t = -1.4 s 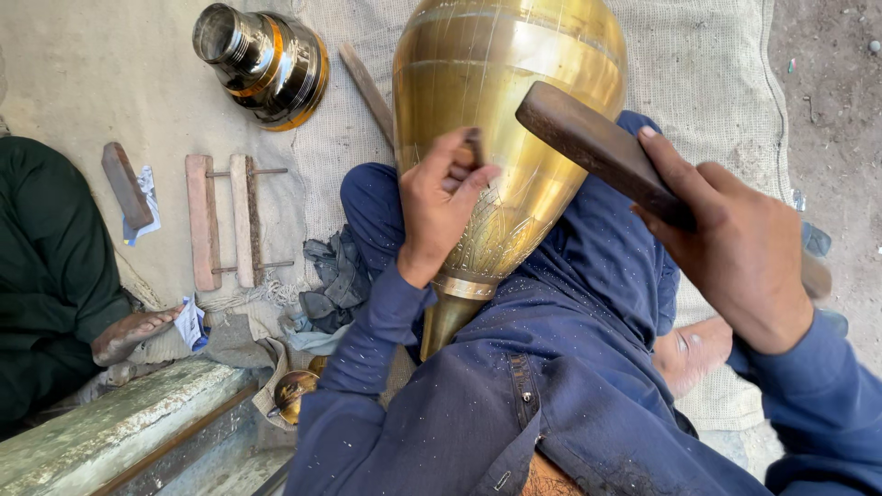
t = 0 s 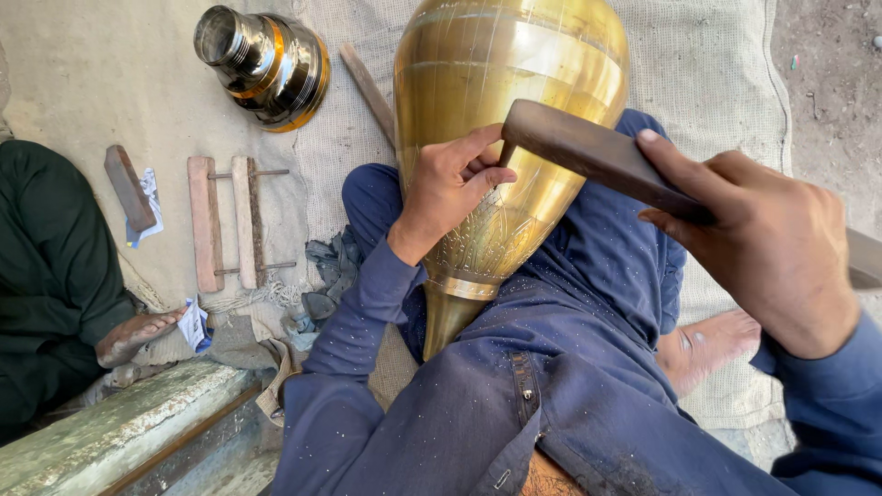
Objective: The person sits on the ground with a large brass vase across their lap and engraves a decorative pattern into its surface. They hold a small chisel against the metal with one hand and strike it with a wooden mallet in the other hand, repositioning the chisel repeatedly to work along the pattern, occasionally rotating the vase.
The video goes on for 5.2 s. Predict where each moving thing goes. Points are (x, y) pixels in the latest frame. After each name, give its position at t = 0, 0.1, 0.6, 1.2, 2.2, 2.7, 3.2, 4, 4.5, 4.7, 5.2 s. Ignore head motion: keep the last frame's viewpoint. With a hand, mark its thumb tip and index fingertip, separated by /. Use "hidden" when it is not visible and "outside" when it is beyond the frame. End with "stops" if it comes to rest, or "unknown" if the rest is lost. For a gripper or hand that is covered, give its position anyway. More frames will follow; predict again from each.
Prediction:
small metal chisel: (504, 158) (516, 157) (533, 173) (483, 141) (478, 150) (524, 152) (535, 162) (454, 138) (368, 160) (372, 152) (380, 153)
dark wooden mallet stick: (682, 190) (670, 170) (699, 212) (684, 182) (650, 135) (680, 169) (697, 209) (665, 129) (692, 195) (678, 198) hidden
left hand: (513, 175)/(508, 126) (518, 180)/(523, 131) (525, 186)/(559, 153) (499, 159)/(486, 118) (494, 160)/(465, 119) (526, 175)/(542, 124) (530, 179)/(561, 140) (472, 150)/(448, 113) (381, 142)/(354, 126) (385, 135)/(364, 118) (390, 139)/(373, 117)
right hand: (646, 222)/(645, 142) (638, 222)/(688, 123) (637, 231)/(686, 204) (654, 209)/(652, 136) (627, 176)/(587, 95) (643, 217)/(704, 125) (632, 234)/(680, 202) (641, 179)/(638, 86) (686, 184)/(698, 172) (687, 140)/(693, 127) outside

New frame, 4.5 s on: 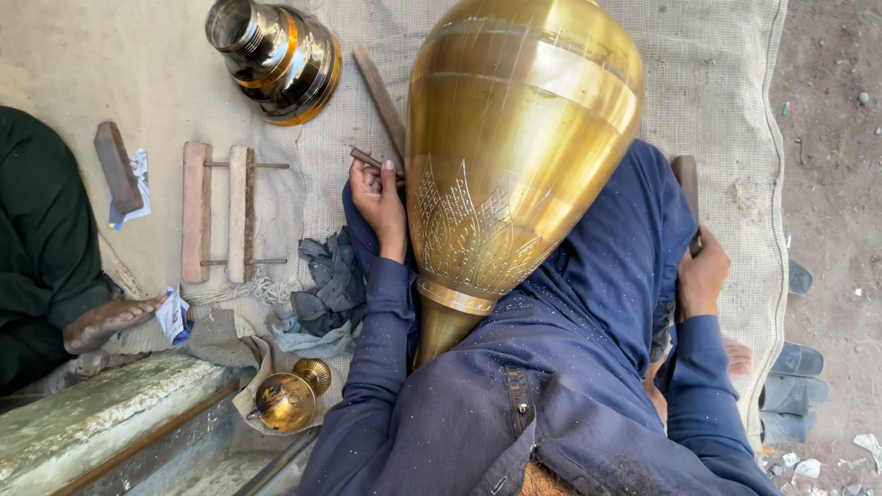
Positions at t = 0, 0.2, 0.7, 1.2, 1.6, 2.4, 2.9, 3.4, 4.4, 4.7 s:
large brass vase: (511, 152) (511, 153) (509, 162) (513, 157) (514, 157) (510, 162) (515, 162) (509, 168) stops
small metal chisel: (372, 163) (377, 155) (385, 156) (400, 154) (377, 162) (618, 204) (573, 179) (550, 181) (556, 195) (556, 202)
left hand: (387, 145)/(360, 127) (392, 140)/(372, 120) (396, 143)/(381, 120) (396, 161)/(387, 126) (389, 155)/(368, 139) (520, 254)/(515, 238) (518, 260)/(518, 250) (516, 265)/(517, 254) stops
right hand: (682, 216)/(694, 205) (688, 173)/(694, 162) (665, 6)/(591, 13) outside (645, 135)/(643, 111) (600, 205)/(597, 189) (552, 176)/(563, 162) (529, 176)/(547, 166) (532, 191)/(552, 182) (533, 197)/(552, 187)

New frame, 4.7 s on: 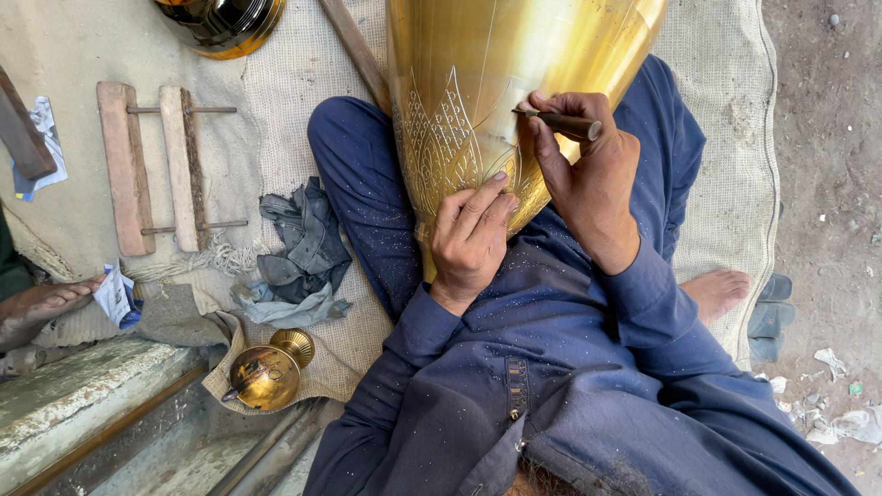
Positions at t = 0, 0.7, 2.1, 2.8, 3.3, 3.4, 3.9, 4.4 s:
small metal chisel: (558, 123) (560, 135) (599, 139) (581, 138) (582, 139) (582, 140) (577, 148) (560, 160)
left hand: (512, 205)/(510, 195) (509, 207)/(509, 195) (402, 191)/(385, 168) (436, 186)/(406, 168) (437, 185)/(409, 169) stops
right hand: (531, 120)/(553, 105) (536, 132)/(556, 122) (574, 120)/(583, 118) (560, 116)/(576, 125) (561, 114)/(574, 124) (562, 115)/(577, 124) (557, 122)/(567, 130) (540, 135)/(553, 141)

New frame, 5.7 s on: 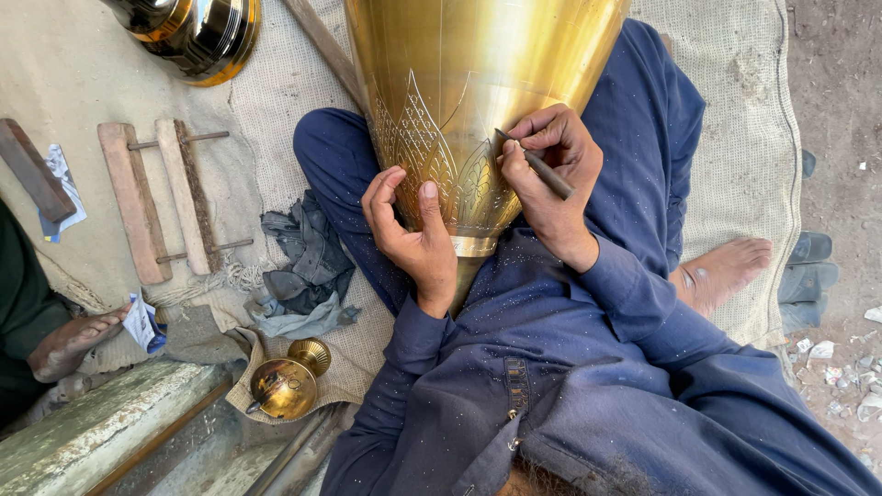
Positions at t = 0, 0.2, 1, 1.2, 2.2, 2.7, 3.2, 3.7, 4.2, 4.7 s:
large brass vase: (480, 94) (480, 92) (479, 53) stops
small metal chisel: (535, 163) (530, 167) (519, 204) (449, 176) (376, 43) (449, 31) (461, 28) (463, 33) (462, 28) (461, 36)
dark wooden mallet stick: hidden hidden hidden hidden (736, 91) (671, 59) outside outside outside outside
left hand: (429, 183)/(402, 172) (429, 183)/(402, 172) (531, 214)/(533, 197) (458, 175)/(471, 165) (401, 52)/(374, 17) (469, 55)/outside (478, 58)/outside (482, 56)/outside (481, 53)/outside (479, 57)/outside
right hand: (509, 141)/(525, 147) (503, 148)/(522, 154) (534, 204)/(546, 208) (644, 123)/(643, 142) (701, 115)/(723, 128) (660, 89)/(675, 3) (628, 11)/outside (615, 32)/outside outside (596, 2)/outside

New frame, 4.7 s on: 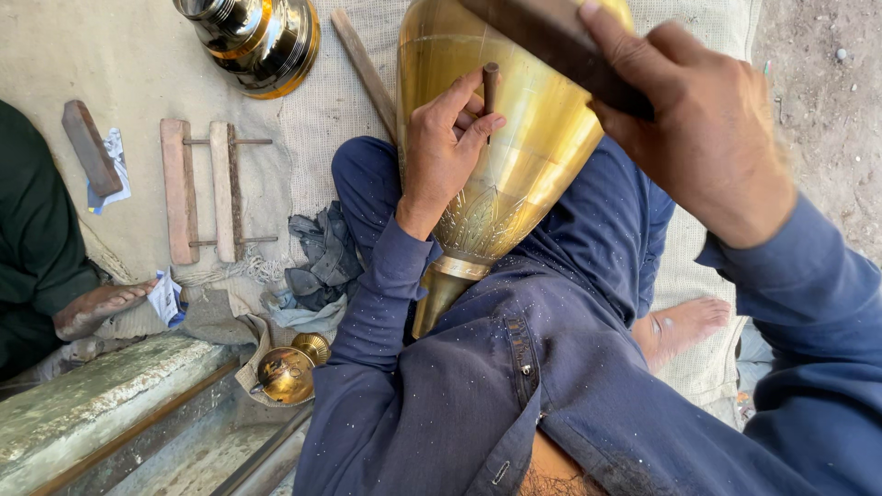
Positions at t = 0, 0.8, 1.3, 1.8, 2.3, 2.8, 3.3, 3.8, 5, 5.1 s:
small metal chisel: (491, 99) (488, 110) (486, 113) (487, 125) (486, 125) (486, 130) (488, 139) (489, 143) (490, 160) (482, 160)
dark wooden mallet stick: (627, 76) (611, 83) (606, 95) (630, 114) (590, 92) (612, 115) (631, 128) (588, 116) (611, 139) (641, 178)
left hand: (503, 117)/(490, 65) (504, 128)/(486, 81) (501, 128)/(483, 83) (502, 136)/(484, 94) (502, 140)/(482, 98) (502, 143)/(483, 103) (504, 146)/(485, 109) (503, 154)/(484, 115) (502, 172)/(488, 137) (497, 165)/(482, 135)
right hand: (599, 106)/(589, 21) (587, 119)/(571, 35) (582, 125)/(562, 47) (581, 135)/(562, 76) (571, 125)/(558, 46) (569, 141)/(546, 72) (581, 148)/(565, 92) (566, 155)/(557, 77) (603, 189)/(602, 108) (617, 214)/(611, 145)

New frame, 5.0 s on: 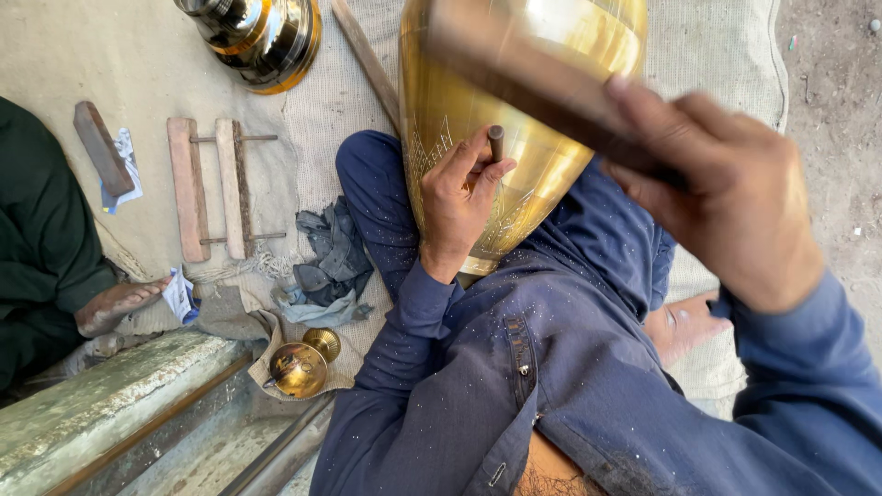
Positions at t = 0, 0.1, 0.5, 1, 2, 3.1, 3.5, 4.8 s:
small metal chisel: (496, 152) (488, 151) (536, 103) (564, 110) (566, 115) (565, 123) (563, 126) (556, 139)
dark wooden mallet stick: (620, 127) (653, 167) (640, 176) (714, 143) (678, 152) (678, 164) (666, 171) (661, 189)
left hand: (509, 163)/(493, 127) (503, 156)/(487, 125) (542, 126)/(547, 71) (562, 132)/(590, 75) (557, 139)/(589, 83) (554, 149)/(587, 95) (551, 150)/(586, 97) (545, 164)/(582, 115)
right hand: (612, 180)/(609, 95) (628, 204)/(621, 133) (603, 201)/(641, 163) (654, 167)/(676, 151) (651, 177)/(680, 161) (649, 190)/(681, 177) (646, 188)/(672, 175) (639, 200)/(666, 193)

